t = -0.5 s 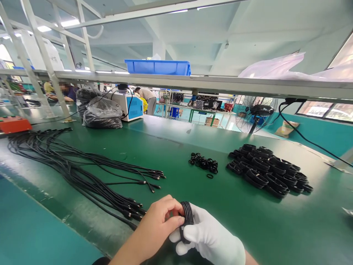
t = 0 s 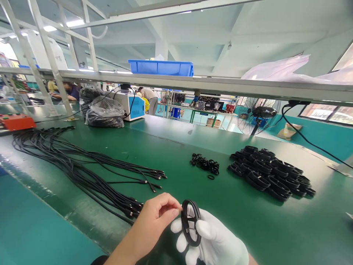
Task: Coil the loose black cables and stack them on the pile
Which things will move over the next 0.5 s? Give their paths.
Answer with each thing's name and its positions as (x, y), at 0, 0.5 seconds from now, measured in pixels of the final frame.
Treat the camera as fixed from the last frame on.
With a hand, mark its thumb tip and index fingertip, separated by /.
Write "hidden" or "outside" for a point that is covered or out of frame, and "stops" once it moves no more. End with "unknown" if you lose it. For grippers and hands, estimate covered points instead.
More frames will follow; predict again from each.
left hand: (177, 206)/(180, 212) (183, 206)/(187, 198)
right hand: (198, 224)/(180, 219) (194, 212)/(176, 227)

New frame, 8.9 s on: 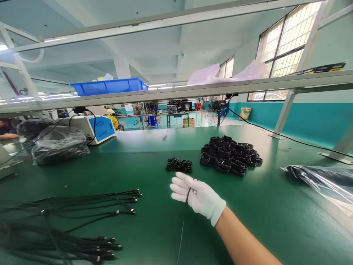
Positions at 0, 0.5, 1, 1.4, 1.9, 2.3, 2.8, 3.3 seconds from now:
black cable: (188, 199) (172, 225) (172, 212) (172, 227) (166, 231) (163, 238) (167, 220) (155, 255)
right hand: (186, 179)/(180, 178) (168, 233)/(147, 226) (169, 206)/(162, 203) (169, 232)/(150, 222) (157, 235)/(148, 231) (160, 237)/(144, 231) (155, 216)/(153, 210) (144, 259)/outside

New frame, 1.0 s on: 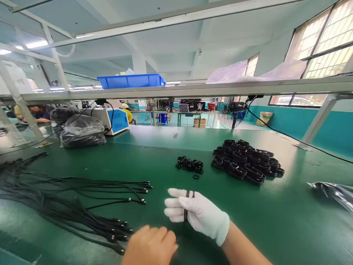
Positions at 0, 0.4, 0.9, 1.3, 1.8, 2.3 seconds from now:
black cable: (187, 206) (185, 220) (179, 223) (176, 229) (179, 213) (167, 243)
right hand: (185, 200)/(176, 196) (186, 224)/(165, 212) (171, 225)/(162, 220) (177, 228)/(160, 218) (170, 207)/(166, 201) (158, 244)/(149, 251)

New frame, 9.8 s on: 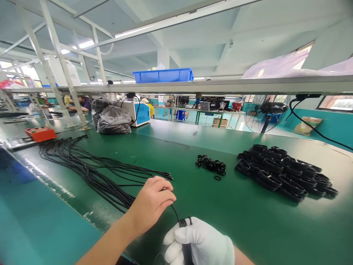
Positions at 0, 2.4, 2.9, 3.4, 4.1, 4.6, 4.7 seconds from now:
black cable: (185, 237) (209, 248) (194, 241) (189, 224) (187, 227) stops
left hand: (172, 203)/(177, 208) (195, 242)/(208, 232) (184, 227)/(200, 230) (183, 213)/(195, 221) (183, 219)/(184, 213) (177, 216)/(187, 218) (176, 215)/(187, 218)

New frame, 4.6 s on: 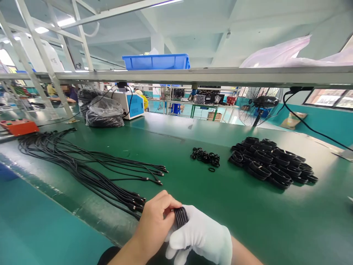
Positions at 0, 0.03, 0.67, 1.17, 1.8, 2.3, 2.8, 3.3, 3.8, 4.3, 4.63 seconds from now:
black cable: (181, 219) (180, 220) (183, 216) (209, 209) (209, 183) (195, 196) (195, 201) (185, 212) (189, 198) (198, 204) (195, 202)
small black cable tie: (212, 169) (212, 169) (212, 169) (212, 169) (194, 172) (184, 203) (180, 220) (183, 216) (185, 211) (188, 206) (189, 201)
left hand: (171, 210)/(181, 212) (171, 209)/(181, 212) (174, 211)/(186, 201) (203, 168)/(202, 170) (199, 168)/(195, 177) (181, 201)/(180, 206) (176, 223)/(180, 210) (184, 232)/(186, 211) (179, 210)/(183, 220) (183, 203)/(185, 202) (187, 196)/(182, 190)
right hand: (168, 246)/(167, 239) (168, 247)/(167, 240) (173, 231)/(170, 230) (200, 222)/(185, 220) (195, 191)/(197, 184) (189, 201)/(190, 197) (181, 221)/(174, 199) (176, 235)/(183, 184) (190, 222)/(185, 200) (200, 224)/(189, 199) (195, 219)/(183, 194)

